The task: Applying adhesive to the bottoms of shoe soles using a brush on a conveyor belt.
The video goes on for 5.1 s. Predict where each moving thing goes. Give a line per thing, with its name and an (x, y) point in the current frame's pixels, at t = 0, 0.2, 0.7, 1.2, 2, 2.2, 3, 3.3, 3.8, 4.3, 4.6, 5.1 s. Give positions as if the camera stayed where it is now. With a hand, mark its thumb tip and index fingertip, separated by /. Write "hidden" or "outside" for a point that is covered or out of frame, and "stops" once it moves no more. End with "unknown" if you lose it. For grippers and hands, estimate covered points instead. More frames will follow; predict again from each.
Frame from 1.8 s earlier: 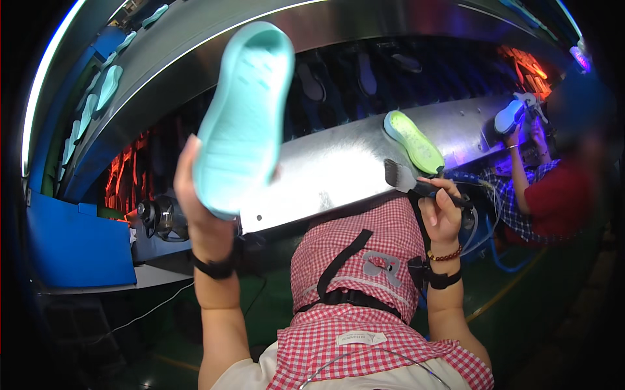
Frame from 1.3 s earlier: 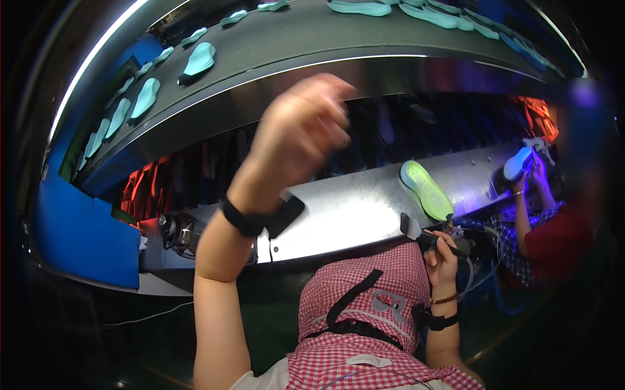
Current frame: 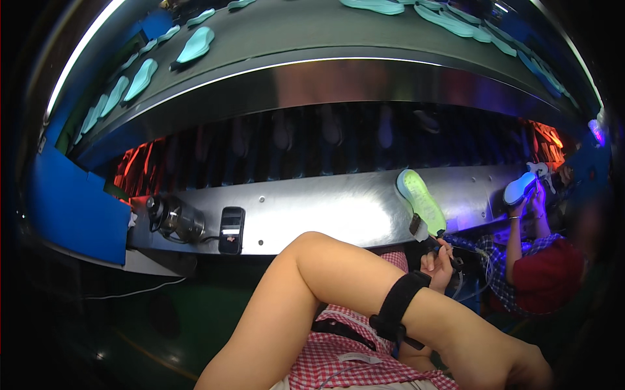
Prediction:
black-handled glue brush: (432, 241) (440, 239) (430, 231) (420, 230) (419, 234) (415, 241) (365, 244) (353, 223) (360, 269) (350, 257) (353, 268) (358, 259)
turquoise shoe sole: (372, 5) (372, 5) (372, 5) (370, 13) (337, 25) (279, 26) (319, 239) (326, 248) (309, 236) (315, 237) (290, 218) (289, 210)
turquoise shoe sole: (444, 21) (444, 21) (444, 21) (444, 21) (373, 22) (327, 18) hidden hidden hidden hidden hidden hidden
right hand: (445, 249)/(440, 241) (452, 247)/(448, 239) (438, 235)/(437, 229) (425, 232)/(422, 225) (425, 237)/(421, 232) (422, 242)/(418, 237) (368, 246)/(366, 236) (350, 224)/(350, 216) (348, 279)/(342, 269) (341, 265)/(337, 254) (346, 273)/(342, 261) (355, 270)/(351, 258)

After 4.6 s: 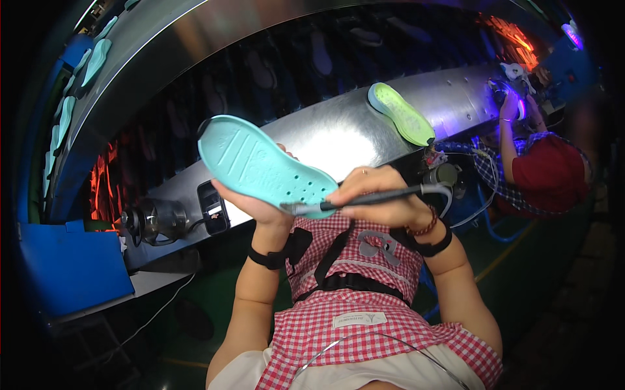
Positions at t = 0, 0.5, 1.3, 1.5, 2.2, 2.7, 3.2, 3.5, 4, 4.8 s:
black-handled glue brush: (353, 201) (356, 189) (370, 220) (384, 208) (371, 209) (368, 228) (357, 222) (362, 219) (345, 200) (354, 227)
turquoise shoe sole: (266, 168) (260, 159) (343, 187) (330, 195) (280, 183) (280, 187) (266, 180) (257, 174) (276, 144) (273, 131)
left hand: (214, 178)/(258, 137) (202, 173)/(253, 126) (313, 183)/(333, 177) (296, 186)/(317, 189) (230, 165)/(284, 147) (227, 176)/(274, 148) (206, 183)/(255, 138) (197, 182)/(251, 138) (234, 190)/(278, 145) (225, 161)/(270, 130)
right hand: (348, 208)/(338, 196) (357, 202)/(347, 189) (367, 237)/(354, 229) (381, 224)/(368, 213) (368, 220)/(361, 204) (354, 241)/(344, 229) (351, 236)/(341, 225) (356, 236)/(345, 220) (350, 203)/(338, 191) (345, 245)/(334, 235)

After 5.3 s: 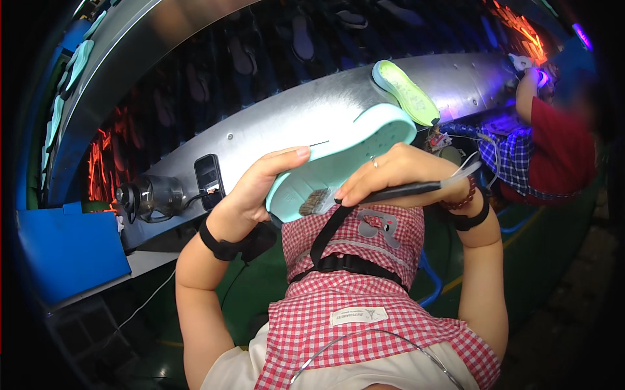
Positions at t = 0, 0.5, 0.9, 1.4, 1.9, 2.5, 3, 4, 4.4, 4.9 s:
black-handled glue brush: (371, 195) (391, 178) (357, 183) (349, 171) (352, 150) (400, 149) (385, 140) (387, 131) (352, 124) (362, 168)
turquoise shoe sole: (337, 164) (320, 170) (317, 147) (318, 138) (304, 132) (228, 88) (100, 29) stops
turquoise shoe sole: hidden hidden hidden hidden hidden outside outside (257, 154) (325, 168) (302, 163)
left hand: (305, 147)/(327, 151) (292, 156)/(310, 158) (283, 147)/(310, 145) (279, 141)/(306, 136) (270, 140)/(300, 133) (176, 126)/(221, 95) outside/(130, 1) (209, 150)/(267, 131) (279, 154)/(335, 144) (252, 150)/(303, 131)
right hand: (373, 207)/(357, 202) (387, 192)/(371, 183) (356, 194)/(338, 179) (343, 174)/(334, 165) (343, 153)/(340, 143) (421, 152)/(406, 139) (399, 140)/(387, 131) (390, 134)/(385, 119) (345, 128)/(341, 118) (352, 182)/(342, 168)

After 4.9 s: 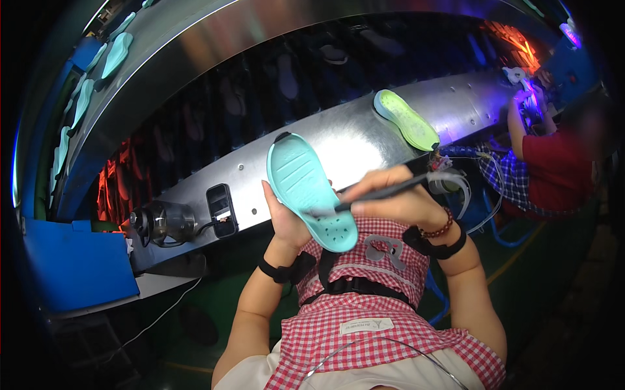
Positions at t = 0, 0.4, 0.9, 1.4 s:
black-handled glue brush: (366, 197) (361, 184) (370, 226) (356, 204)
turquoise shoe sole: (311, 193) (309, 189) (267, 182) (289, 153)
left hand: (263, 181)/(310, 164) (257, 180)/(307, 159) (212, 194)/(261, 149) (245, 188)/(295, 154)
right hand: (357, 210)/(348, 198) (351, 196)/(343, 181) (370, 242)/(358, 228) (365, 207)/(353, 196)

